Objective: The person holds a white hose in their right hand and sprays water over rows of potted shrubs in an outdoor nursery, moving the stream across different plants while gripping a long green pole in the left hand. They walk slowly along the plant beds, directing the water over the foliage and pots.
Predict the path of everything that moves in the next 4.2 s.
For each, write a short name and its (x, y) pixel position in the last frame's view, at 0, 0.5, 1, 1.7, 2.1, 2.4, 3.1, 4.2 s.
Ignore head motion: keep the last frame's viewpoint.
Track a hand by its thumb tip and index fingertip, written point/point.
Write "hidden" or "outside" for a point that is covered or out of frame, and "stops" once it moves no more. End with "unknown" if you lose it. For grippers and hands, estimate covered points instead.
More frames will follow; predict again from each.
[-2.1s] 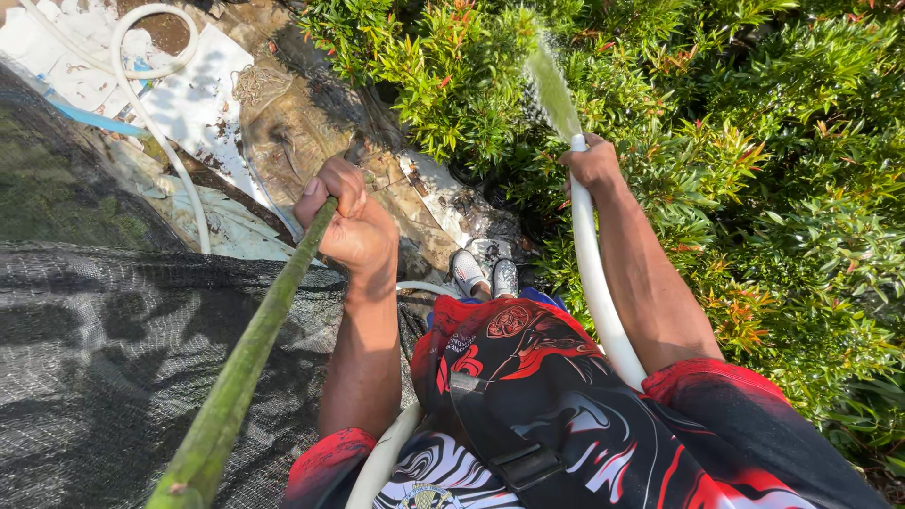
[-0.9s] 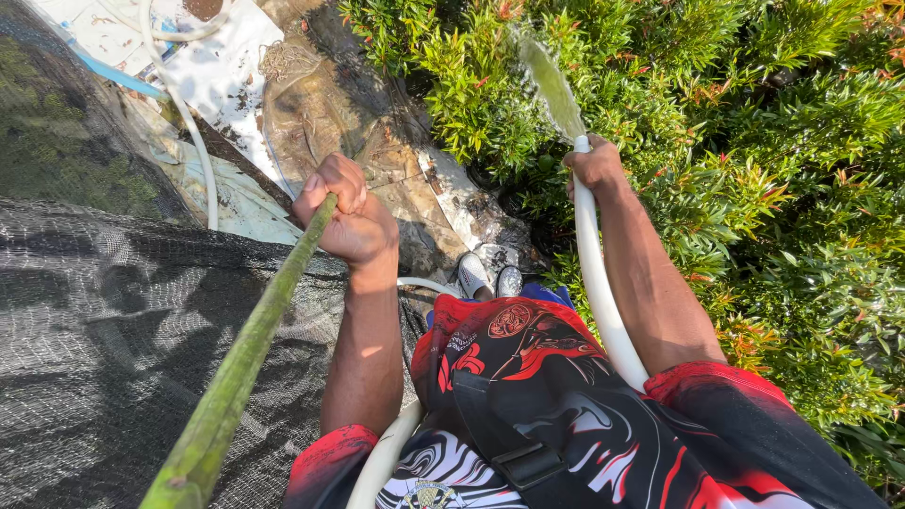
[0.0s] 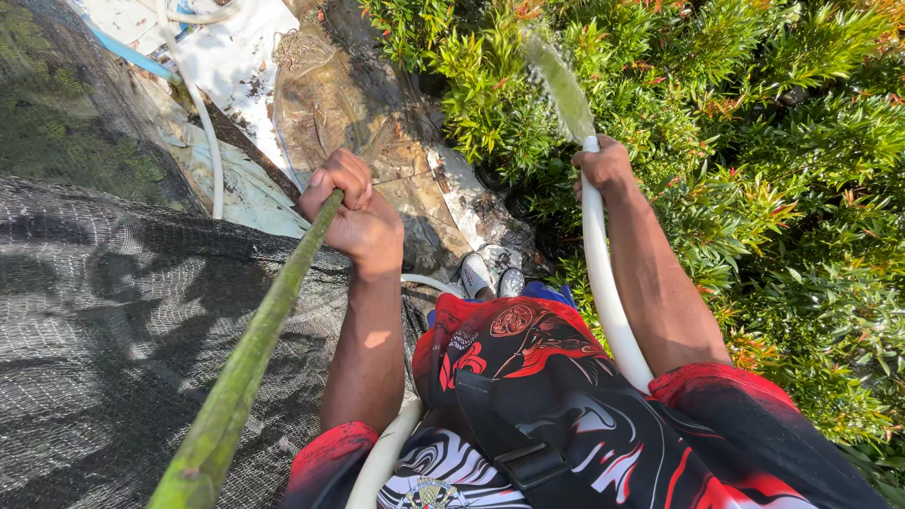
white hose: (598, 269) (592, 264) (576, 240) (569, 243) (560, 250) (558, 246) (568, 239) (555, 247)
long green bamboo pole: (262, 334) (256, 325) (253, 321) (266, 344) (256, 340) (262, 324) (298, 266) (270, 236)
left hand: (317, 172)/(348, 206) (308, 172)/(340, 203) (290, 164)/(323, 195) (291, 195)/(325, 218) (287, 192)/(319, 217) (297, 177)/(328, 204) (344, 123)/(367, 152) (334, 98)/(357, 136)
right hand: (574, 160)/(592, 138) (569, 158)/(587, 134) (539, 135)/(550, 116) (527, 145)/(540, 122) (517, 149)/(526, 131) (514, 147)/(523, 129) (537, 137)/(549, 117) (535, 138)/(554, 117)

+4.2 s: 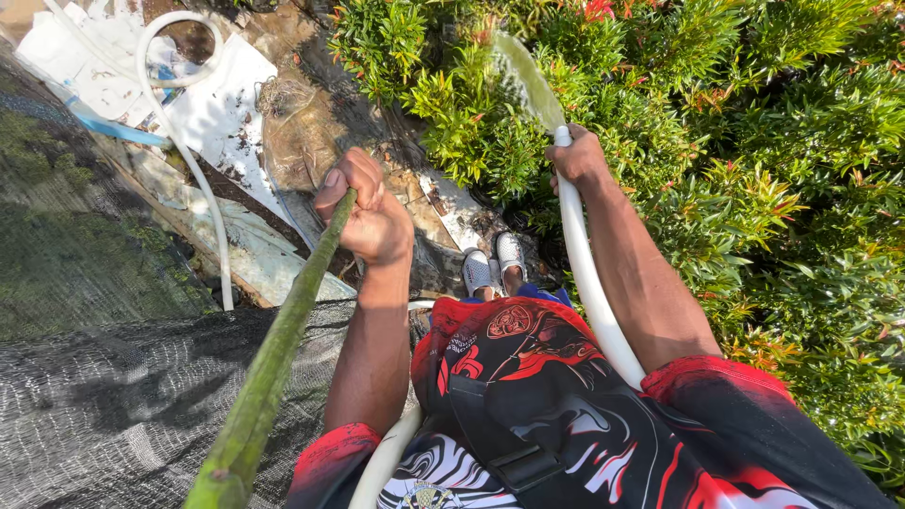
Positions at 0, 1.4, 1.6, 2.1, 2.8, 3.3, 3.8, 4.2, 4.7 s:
white hose: (583, 266) (587, 256) (590, 256) (590, 257) (587, 282) (594, 284) (589, 293) (587, 300) (579, 316)
long green bamboo pole: (283, 334) (281, 327) (286, 324) (294, 319) (302, 312) (307, 303) (295, 292) (295, 279) (300, 277)
left hand: (330, 175)/(360, 207) (338, 167)/(364, 200) (343, 163)/(371, 198) (350, 161)/(377, 195) (371, 160)/(390, 193) (384, 155)/(400, 188) (380, 150)/(397, 185) (388, 148)/(403, 180) (396, 150)/(410, 186)
right hand: (547, 154)/(564, 128) (563, 134)/(589, 98) (567, 131)/(596, 93) (566, 135)/(591, 99) (565, 166)/(583, 137) (583, 169)/(610, 140) (584, 177)/(608, 149) (591, 186)/(618, 162) (588, 205)/(609, 186)

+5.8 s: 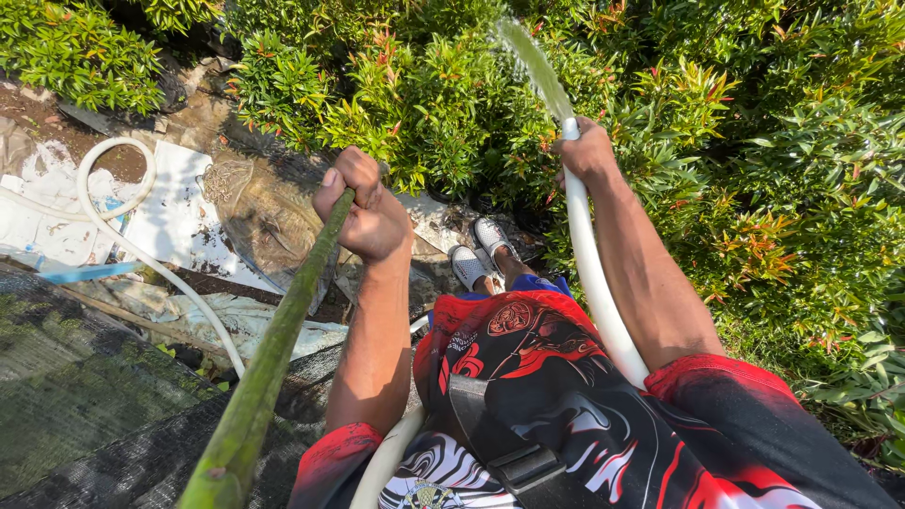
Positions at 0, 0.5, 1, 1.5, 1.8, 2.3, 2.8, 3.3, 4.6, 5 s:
white hose: (588, 262) (594, 256) (596, 253) (601, 246) (603, 236) (607, 228) (607, 223) (605, 209) (597, 193) (596, 189)
long green bamboo pole: (281, 334) (277, 338) (284, 337) (298, 361) (310, 377) (326, 377) (325, 361) (336, 368) (339, 374) (348, 383)
left hand: (328, 172)/(357, 203) (327, 179)/(354, 208) (328, 178)/(356, 204) (327, 195)/(359, 219) (329, 208)/(362, 231) (337, 212)/(370, 233) (336, 197)/(367, 220) (332, 199)/(363, 223) (319, 206)/(357, 225) (321, 216)/(361, 232)
right hand: (553, 147)/(571, 120) (567, 136)/(593, 101) (569, 136)/(591, 100) (561, 132)/(579, 98) (555, 122)/(568, 87) (558, 115)/(575, 77) (561, 110)/(579, 71) (552, 101)/(568, 62) (532, 90)/(543, 46) (525, 88)/(535, 42)

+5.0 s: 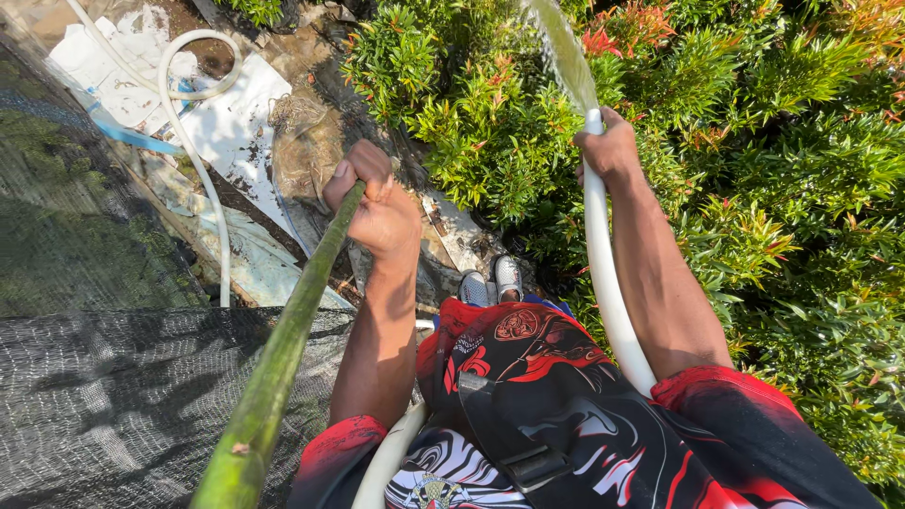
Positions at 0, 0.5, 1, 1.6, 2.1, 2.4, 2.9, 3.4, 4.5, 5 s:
white hose: (601, 260) (602, 257) (607, 257) (609, 272) (608, 294) (609, 295) (613, 281) (619, 280) (615, 283) (616, 291)
long green bamboo pole: (293, 328) (292, 324) (293, 325) (302, 323) (308, 322) (311, 324) (317, 323) stops
left hand: (339, 165)/(369, 196) (341, 161)/(367, 192) (346, 159)/(371, 191) (360, 162)/(383, 196) (377, 166)/(397, 201) (379, 167)/(399, 202) (383, 167)/(402, 201) (390, 166)/(409, 198) (387, 169)/(407, 205) (394, 167)/(413, 203)
right hand: (577, 141)/(603, 105) (580, 135)/(605, 99) (584, 132)/(611, 96) (592, 151)/(618, 119) (597, 182)/(622, 157) (597, 183)/(621, 158) (606, 157)/(630, 127) (619, 151)/(650, 119) (616, 155)/(646, 124) (620, 164)/(645, 136)

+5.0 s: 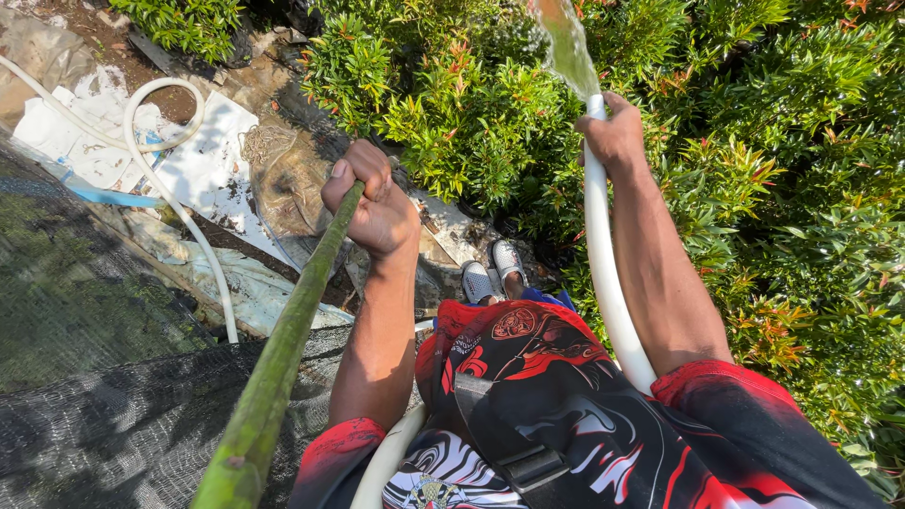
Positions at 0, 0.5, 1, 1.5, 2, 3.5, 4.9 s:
white hose: (601, 254) (606, 269) (607, 270) (608, 275) (614, 288) (614, 295) (600, 280)
long green bamboo pole: (291, 331) (292, 324) (294, 323) (297, 322) (298, 312) (302, 310) (302, 324)
left hand: (340, 162)/(368, 196) (350, 160)/(373, 191) (350, 159)/(376, 193) (357, 161)/(379, 194) (368, 157)/(388, 191) (377, 158)/(397, 191) (364, 161)/(384, 192)
right hand: (580, 126)/(601, 94) (588, 145)/(609, 119) (590, 148)/(612, 120) (593, 153)/(615, 127) (612, 170)/(636, 149) (619, 175)/(643, 153) (595, 159)/(614, 140)

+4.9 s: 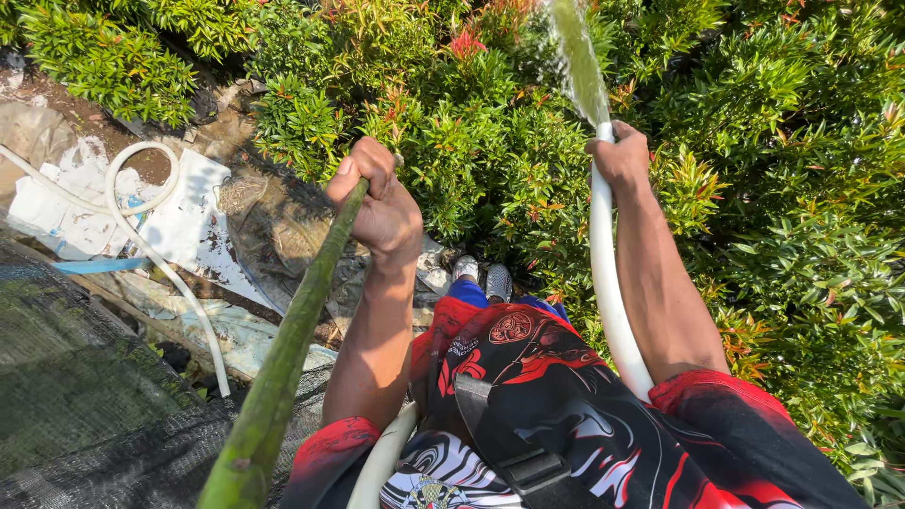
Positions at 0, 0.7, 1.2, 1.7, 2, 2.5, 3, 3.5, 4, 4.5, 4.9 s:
white hose: (604, 266) (606, 251) (603, 256) (602, 249) (601, 245) (601, 240) (601, 240) (598, 241) (593, 248) (600, 253) (604, 247)
long green bamboo pole: (296, 328) (298, 336) (297, 324) (295, 322) (296, 322) (294, 321) (293, 321) (292, 321) (292, 327) (294, 313) (297, 307)
left hand: (344, 162)/(369, 191) (336, 165)/(363, 195) (344, 158)/(369, 191) (339, 153)/(365, 187) (336, 156)/(364, 183) (333, 153)/(363, 184) (332, 152)/(361, 183) (328, 154)/(361, 183) (334, 163)/(362, 190) (342, 150)/(367, 181) (348, 143)/(374, 173)
right hand: (588, 143)/(606, 122) (586, 130)/(605, 104) (586, 132)/(611, 106) (581, 121)/(601, 96) (576, 110)/(602, 79) (577, 110)/(604, 78) (579, 108)/(603, 76) (575, 112)/(597, 82) (559, 126)/(579, 96) (586, 120)/(608, 90) (593, 109)/(620, 76)

